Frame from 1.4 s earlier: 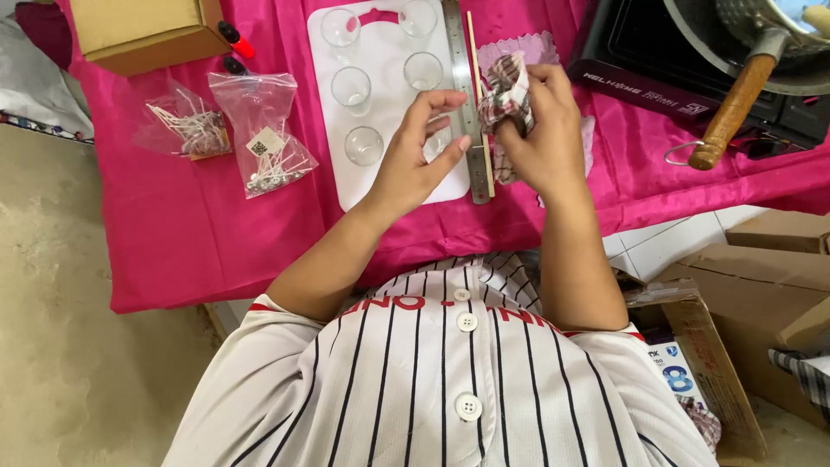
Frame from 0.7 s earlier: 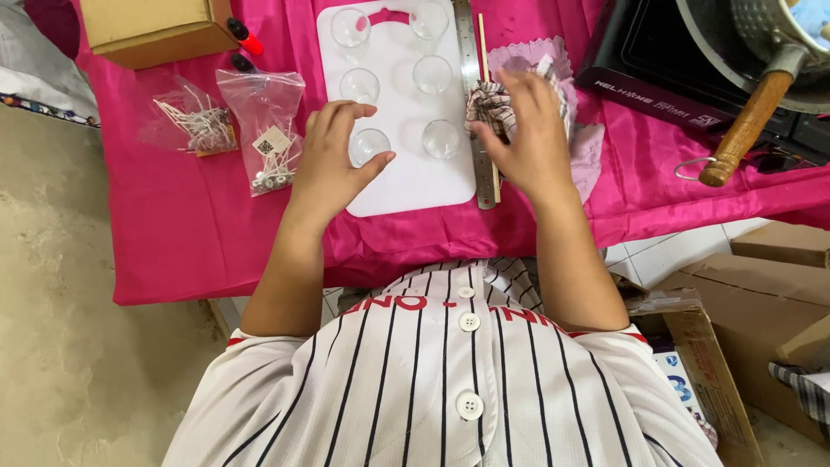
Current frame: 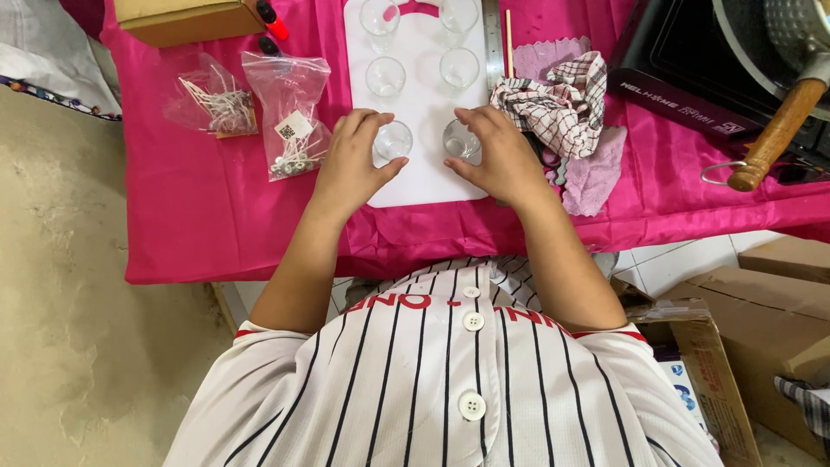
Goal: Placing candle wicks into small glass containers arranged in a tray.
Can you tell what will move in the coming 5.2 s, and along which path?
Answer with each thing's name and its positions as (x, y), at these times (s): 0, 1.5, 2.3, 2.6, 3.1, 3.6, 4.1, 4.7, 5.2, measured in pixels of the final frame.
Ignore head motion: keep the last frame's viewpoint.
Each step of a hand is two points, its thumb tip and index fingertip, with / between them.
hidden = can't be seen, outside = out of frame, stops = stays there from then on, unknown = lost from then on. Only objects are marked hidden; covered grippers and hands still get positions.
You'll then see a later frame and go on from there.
zip bag of wicks with QR label: (290, 117) (290, 117) (290, 117) (290, 117) (290, 117) (290, 117) (294, 101) (305, 107) (295, 123)
left hand: (404, 161)/(391, 118) (448, 119)/(454, 99) (395, 94)/(401, 77) (376, 97)/(380, 82) (375, 94)/(376, 82) (352, 100)/(351, 81) (345, 139)/(283, 116) (334, 154)/(283, 115) (267, 103)/(149, 113)
right hand: (448, 163)/(457, 112) (480, 95)/(485, 77) (452, 101)/(443, 88) (411, 105)/(396, 92) (401, 109)/(392, 91) (403, 108)/(397, 85) (362, 115)/(348, 93) (342, 125)/(317, 87) (293, 120)/(243, 54)

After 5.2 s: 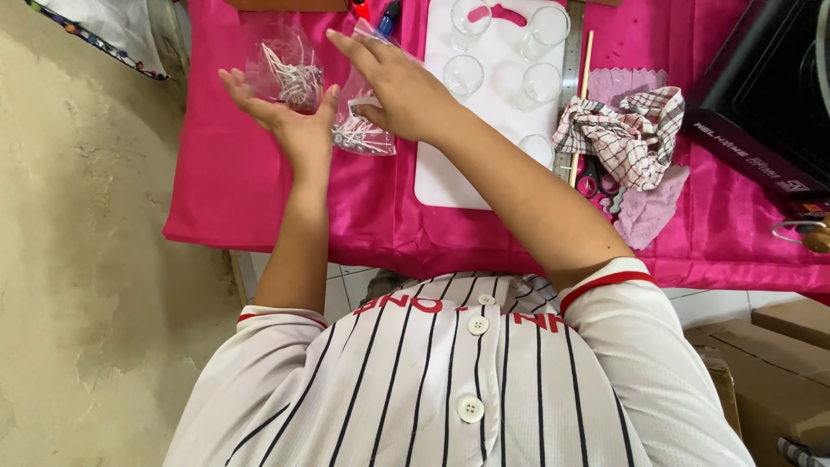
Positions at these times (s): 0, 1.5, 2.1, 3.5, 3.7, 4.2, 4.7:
clear unlabeled bag of wicks: (288, 75) (330, 58) (485, 101) (631, 169) (624, 167) (639, 175) (625, 197)
left hand: (334, 85)/(224, 76) (368, 87)/(296, 60) (489, 135)/(463, 79) (597, 193)/(641, 150) (598, 191)/(630, 135) (612, 211)/(636, 135) (624, 234)/(628, 174)
right hand: (362, 106)/(331, 34) (347, 106)/(352, 17) (507, 153)/(552, 70) (627, 168)/(637, 159) (640, 171)/(647, 163) (687, 165)/(686, 168) (652, 168)/(651, 170)

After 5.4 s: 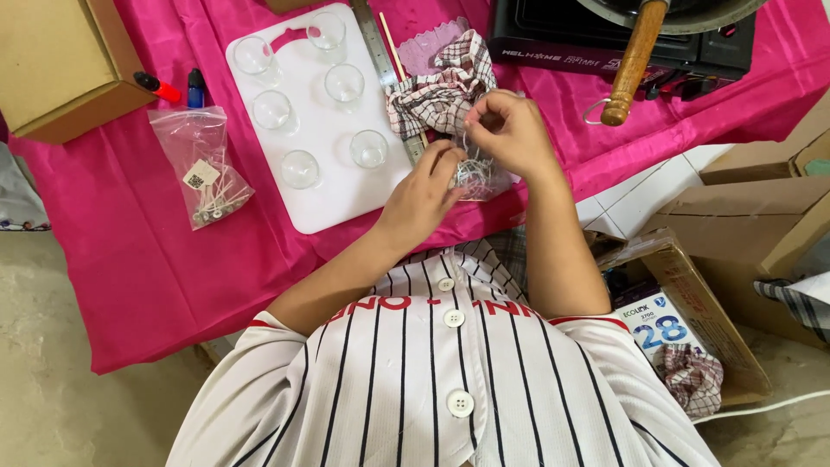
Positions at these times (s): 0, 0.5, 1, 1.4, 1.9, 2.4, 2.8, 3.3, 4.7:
clear unlabeled bag of wicks: (476, 169) (470, 138) (427, 52) (412, 20) (411, 15) (418, 26) (413, 4) outside (434, 51)
left hand: (460, 189)/(464, 158) (459, 163)/(448, 137) (410, 76)/(402, 36) (398, 48)/(385, 10) (399, 40)/(384, 3) (400, 38)/(394, 5) (388, 18)/outside (413, 48)/(395, 41) (456, 127)/(448, 86)
right hand: (469, 124)/(470, 126) (463, 93)/(465, 94) outside outside outside outside outside outside (453, 8)/(452, 9)

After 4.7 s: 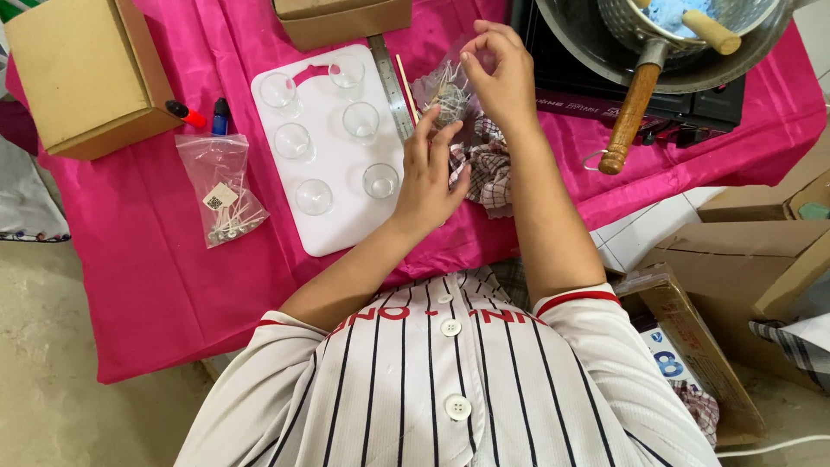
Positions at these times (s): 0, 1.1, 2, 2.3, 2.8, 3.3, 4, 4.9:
single white candle wick: hidden (466, 62) (471, 55) (475, 54) (465, 61) (442, 64) (449, 62) (451, 66)
left hand: (465, 164)/(459, 127) (456, 75)/(453, 60) (454, 71)/(458, 64) (461, 66)/(459, 70) (441, 74)/(450, 61) (440, 74)/(447, 42) (443, 67)/(438, 46) (443, 65)/(435, 49)
right hand: (466, 56)/(465, 57) (483, 54)/(481, 54) (497, 38)/(491, 45) (497, 38)/(494, 44) (494, 57)/(492, 58) (453, 82)/(447, 62) (452, 69)/(454, 67) (459, 74)/(464, 73)

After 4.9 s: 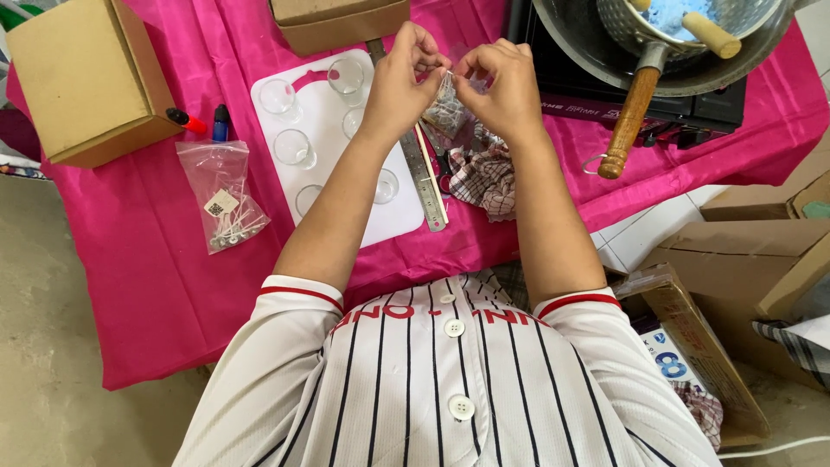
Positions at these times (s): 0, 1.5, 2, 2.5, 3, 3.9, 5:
single white candle wick: (449, 71) (452, 71) (453, 67) (451, 64) (452, 56) (424, 70) (347, 79)
left hand: (441, 70)/(433, 54) (438, 80)/(442, 67) (439, 77)/(440, 70) (433, 79)/(439, 70) (431, 77)/(439, 68) (409, 88)/(412, 71) (330, 95)/(340, 80)
right hand: (457, 78)/(462, 78) (470, 78)/(466, 75) (472, 67)/(469, 66) (470, 61)/(479, 64) (470, 35)/(474, 40) (438, 50)/(440, 51) (347, 66)/(346, 63)

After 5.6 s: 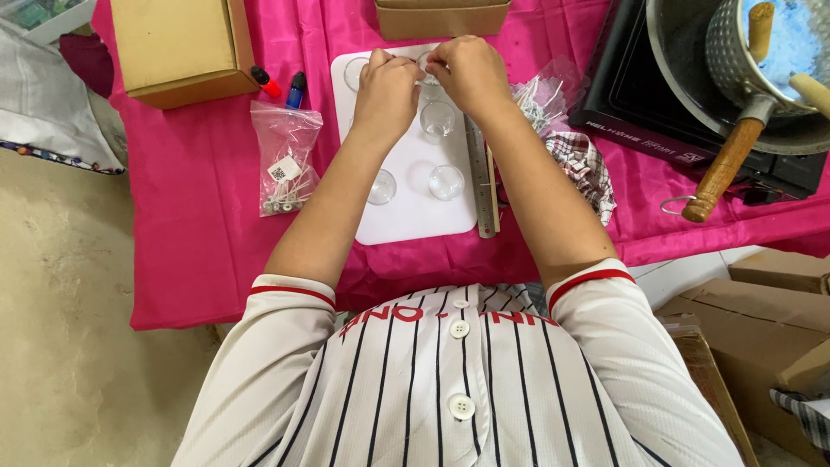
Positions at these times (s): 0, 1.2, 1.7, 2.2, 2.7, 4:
left hand: (415, 87)/(422, 75) (431, 69)/(425, 67) (426, 65)/(424, 64) (426, 64)/(424, 62) (426, 66)/(421, 64) (425, 57)/(424, 59)

